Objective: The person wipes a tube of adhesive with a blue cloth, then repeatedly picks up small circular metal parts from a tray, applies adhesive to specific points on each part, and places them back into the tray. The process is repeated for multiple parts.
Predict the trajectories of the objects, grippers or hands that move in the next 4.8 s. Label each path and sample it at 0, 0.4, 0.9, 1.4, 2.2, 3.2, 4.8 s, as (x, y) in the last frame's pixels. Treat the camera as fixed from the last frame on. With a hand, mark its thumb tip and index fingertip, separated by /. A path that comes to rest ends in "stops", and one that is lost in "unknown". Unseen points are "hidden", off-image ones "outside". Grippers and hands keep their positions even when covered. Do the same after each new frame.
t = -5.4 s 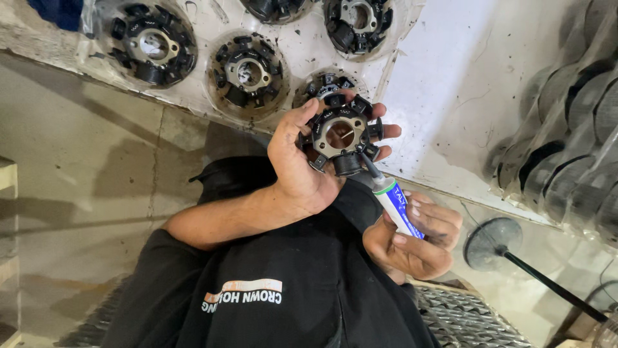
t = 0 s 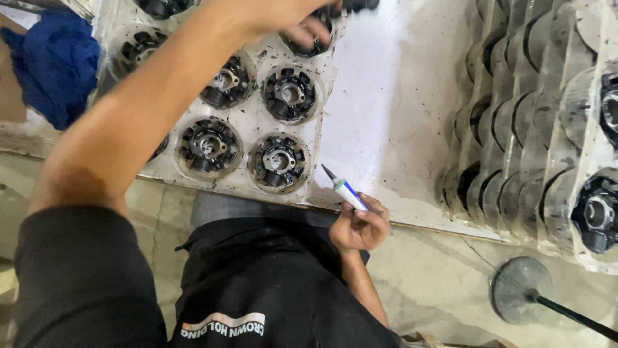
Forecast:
blue and white adhesive tube: (349, 194) (358, 204) (341, 239) (333, 242) (339, 247) (354, 253) (362, 199)
round black metal stator: hidden (249, 132) (273, 183) (277, 189) (282, 188) (289, 198) hidden
right hand: (350, 199)/(364, 211) (358, 216)/(382, 221) (343, 238)/(360, 261) (330, 241)/(339, 261) (337, 244)/(348, 266) (356, 257)/(372, 274) (358, 204)/(369, 220)

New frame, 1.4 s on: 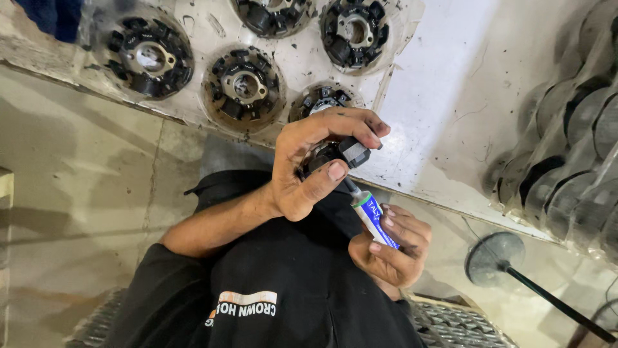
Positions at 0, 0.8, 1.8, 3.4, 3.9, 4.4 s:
blue and white adhesive tube: (373, 217) (377, 223) (393, 232) (405, 171) (393, 174) (397, 168)
left hand: (340, 167)/(366, 142) (340, 162)/(364, 143) (306, 143)/(346, 127) unknown
right hand: (367, 215)/(378, 240) (374, 218)/(384, 245) (396, 238)/(411, 257) (398, 176)/(409, 195) (388, 180)/(397, 197) (393, 172)/(404, 193)

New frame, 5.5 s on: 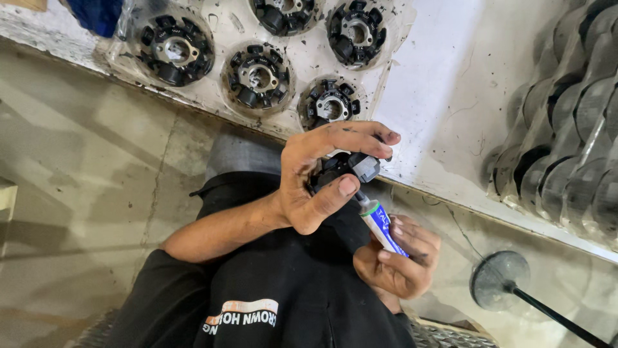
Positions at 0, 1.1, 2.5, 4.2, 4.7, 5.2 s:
blue and white adhesive tube: (380, 226) (386, 230) (395, 226) (404, 173) (406, 160) (372, 103)
round black metal stator: (343, 171) (346, 159) (348, 160) hidden hidden hidden
left hand: (351, 179)/(376, 148) (325, 138)/(355, 131) (323, 130)/(358, 126) unknown
right hand: (377, 229)/(392, 253) (382, 228)/(396, 254) (394, 225)/(408, 249) (399, 177)/(407, 193) (407, 169)/(422, 181) (377, 110)/(397, 107)

